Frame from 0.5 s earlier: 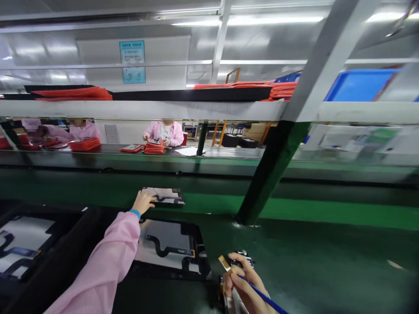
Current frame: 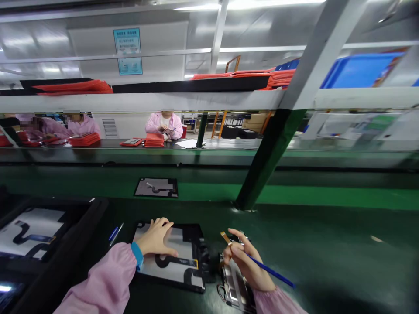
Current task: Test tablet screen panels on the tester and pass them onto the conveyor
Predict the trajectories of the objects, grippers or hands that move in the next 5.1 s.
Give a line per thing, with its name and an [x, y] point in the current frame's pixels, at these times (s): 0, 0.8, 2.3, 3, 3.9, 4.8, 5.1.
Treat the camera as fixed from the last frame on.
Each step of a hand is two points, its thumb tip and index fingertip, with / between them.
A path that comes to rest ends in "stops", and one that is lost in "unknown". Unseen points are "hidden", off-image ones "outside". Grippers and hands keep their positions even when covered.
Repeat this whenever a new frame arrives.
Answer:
tablet screen panel: [170, 256] hidden [156, 271] [152, 278] [158, 265] [135, 231] [133, 225]
blue pen: [265, 268] [222, 269] [219, 291] [216, 290] [253, 283] [202, 242] [202, 249]
orange-tipped tester flex cable: [226, 238] [192, 257] [191, 271] hidden [214, 267] hidden hidden
right hand: [232, 245]/[225, 229] [203, 263]/[199, 262] [192, 264]/[197, 275] [190, 261]/[189, 266] [240, 263]/[237, 263] [190, 226]/[198, 233] [191, 239]/[198, 241]

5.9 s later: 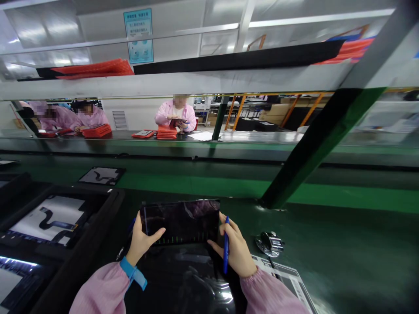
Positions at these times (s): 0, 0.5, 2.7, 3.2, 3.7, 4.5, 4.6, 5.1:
tablet screen panel: [181, 222] [180, 223] [194, 244] [193, 241] [198, 246] [198, 244] [195, 241] [192, 237]
blue pen: [226, 245] [236, 250] [269, 265] [263, 261] [265, 257] [269, 255] [277, 259] [191, 257]
clear protective film: hidden hidden [200, 234] [196, 229] [210, 203] [200, 237] hidden hidden
left hand: [162, 225]/[151, 210] [155, 217]/[147, 202] [163, 233]/[161, 230] [150, 216]/[164, 221] [159, 228]/[170, 232] [154, 222]/[169, 224] [153, 222]/[167, 223] [152, 224]/[163, 221]
right hand: [213, 236]/[222, 239] [213, 235]/[228, 237] [232, 240]/[254, 252] [229, 231]/[252, 244] [247, 226]/[262, 240] [246, 231]/[262, 236] [253, 232]/[265, 237] [186, 239]/[181, 244]

